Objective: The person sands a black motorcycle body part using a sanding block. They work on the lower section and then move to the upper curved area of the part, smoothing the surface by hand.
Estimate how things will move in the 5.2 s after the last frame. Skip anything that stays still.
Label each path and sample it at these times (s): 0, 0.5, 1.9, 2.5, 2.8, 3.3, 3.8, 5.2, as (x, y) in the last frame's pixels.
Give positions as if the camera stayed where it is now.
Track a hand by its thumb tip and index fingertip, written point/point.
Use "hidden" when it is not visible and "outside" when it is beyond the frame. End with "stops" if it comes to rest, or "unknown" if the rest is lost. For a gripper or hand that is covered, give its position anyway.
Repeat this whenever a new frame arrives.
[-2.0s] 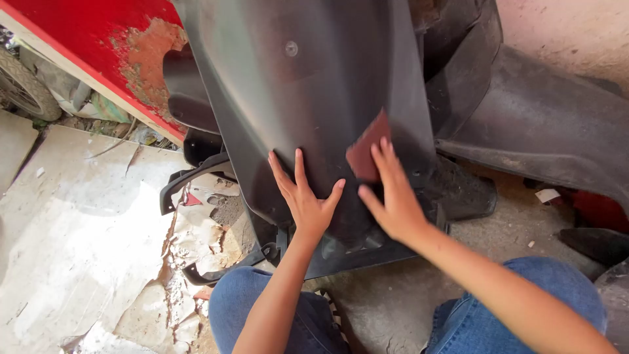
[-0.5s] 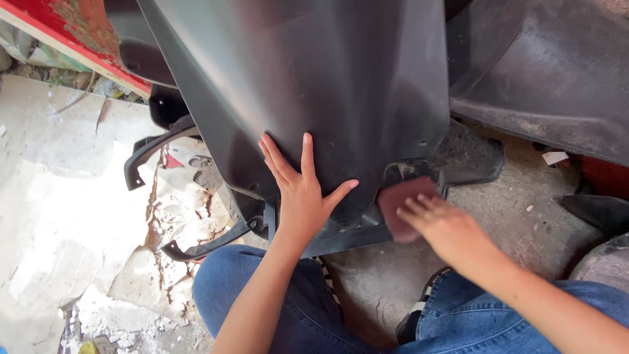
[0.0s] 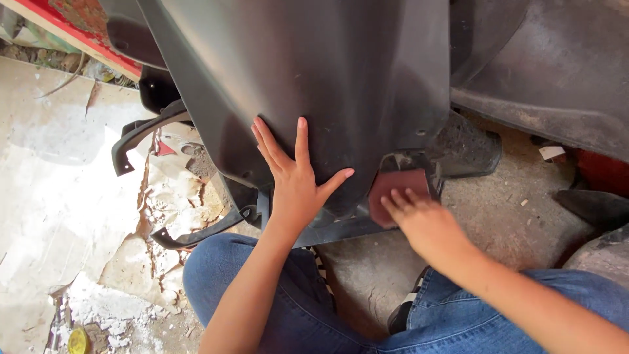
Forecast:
reddish-brown sandpaper: (398, 196) (407, 171) (397, 206) (409, 207) (420, 195) (406, 214) (418, 192) (436, 195)
left hand: (352, 171)/(298, 119) (355, 177)/(300, 116) (342, 158)/(300, 121) (333, 159)/(272, 120) (340, 161)/(267, 126) (341, 167)/(265, 126) (259, 134)/(213, 92) (205, 82)/(200, 92)
right hand: (410, 215)/(393, 195) (413, 196)/(396, 176) (410, 222)/(381, 206) (422, 228)/(394, 210) (428, 219)/(404, 199) (420, 232)/(391, 215) (426, 216)/(398, 201) (441, 220)/(419, 202)

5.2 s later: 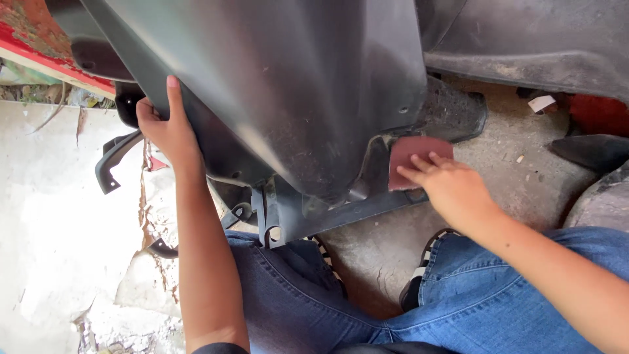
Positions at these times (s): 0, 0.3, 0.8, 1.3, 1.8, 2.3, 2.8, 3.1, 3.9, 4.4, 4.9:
reddish-brown sandpaper: (418, 162) (415, 163) (384, 187) (408, 149) (385, 178) (400, 155) (393, 181) (405, 180) (402, 194) (422, 166) (388, 201)
left hand: (169, 81)/(168, 93) (176, 80)/(164, 90) (179, 78)/(166, 87) (168, 76)/(168, 89) (159, 79)/(169, 92) (159, 79)/(169, 88) (160, 82)/(169, 95) (157, 80)/(167, 95) (136, 92)/(149, 105) (128, 94)/(144, 106) (136, 96)/(145, 104)
right hand: (427, 186)/(403, 173) (424, 189)/(396, 172) (404, 198)/(373, 188) (423, 172)/(392, 160) (401, 202)/(369, 184) (410, 177)/(382, 164) (408, 207)/(378, 188) (422, 204)/(388, 185) (415, 219)/(390, 196) (433, 197)/(404, 172) (413, 219)/(373, 200)

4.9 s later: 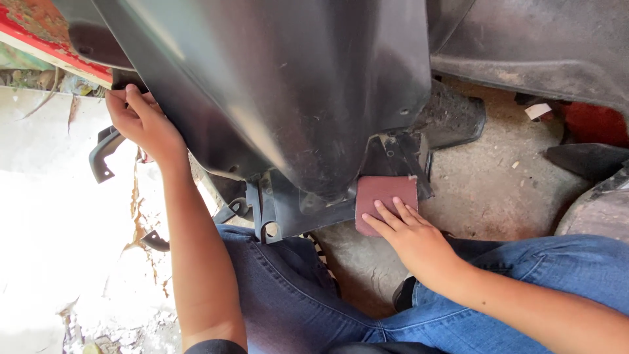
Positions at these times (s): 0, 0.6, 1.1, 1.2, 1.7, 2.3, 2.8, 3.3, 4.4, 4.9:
reddish-brown sandpaper: (386, 204) (402, 167) (393, 170) (409, 152) (387, 177) (393, 164) (389, 176) (407, 162) (390, 169) (402, 160)
right hand: (411, 222)/(372, 202) (416, 187)/(383, 181) (415, 188)/(379, 175) (431, 176)/(388, 162) (417, 194)/(369, 184) (416, 186)/(377, 172) (407, 204)/(365, 186) (394, 188)/(393, 159) (369, 185)/(370, 154) (381, 176)/(385, 145)

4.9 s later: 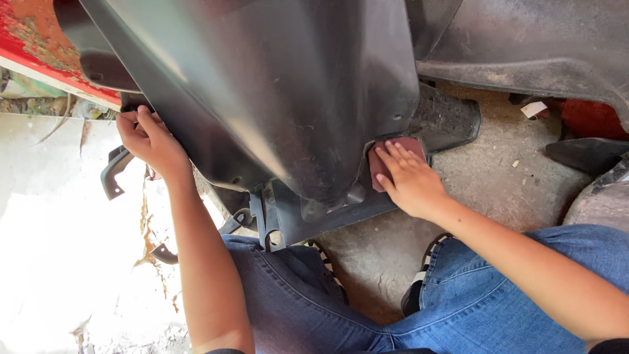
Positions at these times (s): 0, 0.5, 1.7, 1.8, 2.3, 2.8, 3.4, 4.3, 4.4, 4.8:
reddish-brown sandpaper: (396, 163) (390, 184) (386, 178) (399, 162) (387, 182) (384, 191) (380, 200) (390, 192) (389, 190) (370, 208)
right hand: (376, 179)/(380, 150) (376, 201)/(375, 170) (369, 195)/(369, 161) (378, 186)/(381, 153) (374, 248)/(370, 170) (380, 251)/(368, 175) (358, 255)/(364, 186) (366, 230)/(373, 176) (359, 227)/(371, 173) (356, 248)/(356, 196)

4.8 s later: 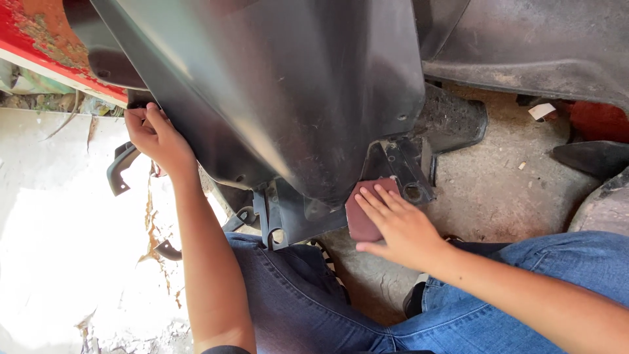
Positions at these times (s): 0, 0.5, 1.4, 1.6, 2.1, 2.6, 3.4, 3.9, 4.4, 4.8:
reddish-brown sandpaper: (372, 207) (378, 200) (412, 159) (386, 190) (416, 176) (388, 223) (379, 217) (395, 185) (385, 200) (388, 202)
left hand: (149, 104)/(156, 118) (149, 105)/(156, 119) (148, 107)/(155, 122) (151, 107)/(158, 121) (150, 106)/(156, 119) (151, 104)/(153, 113) (154, 101)/(175, 115) stops
right hand: (358, 247)/(358, 195) (380, 219)/(366, 184) (415, 171)/(396, 151) (406, 189)/(374, 174) (424, 192)/(397, 173) (409, 236)/(380, 208) (396, 231)/(368, 204) (406, 198)/(380, 175) (405, 212)/(370, 192) (403, 213)/(376, 194)

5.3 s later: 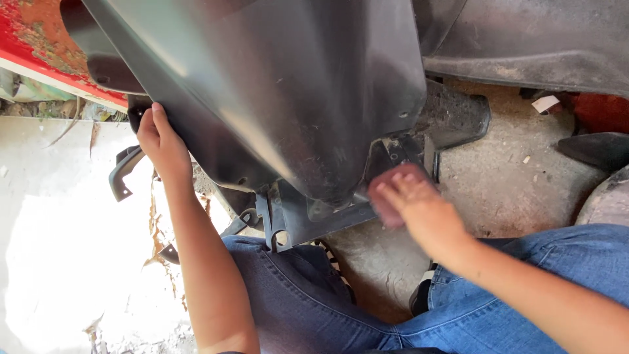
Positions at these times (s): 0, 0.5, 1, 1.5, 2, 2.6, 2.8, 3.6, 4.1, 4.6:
reddish-brown sandpaper: (399, 193) (414, 177) (386, 191) (402, 160) (381, 185) (405, 167) (386, 193) (402, 205) (428, 188) (396, 216)
right hand: (412, 201)/(385, 179) (430, 190)/(398, 164) (409, 197)/(385, 175) (415, 173)/(402, 153) (398, 193)/(376, 172) (416, 181)/(401, 155) (406, 200)/(375, 173) (404, 227)/(382, 195) (417, 212)/(402, 180) (404, 235)/(381, 204)

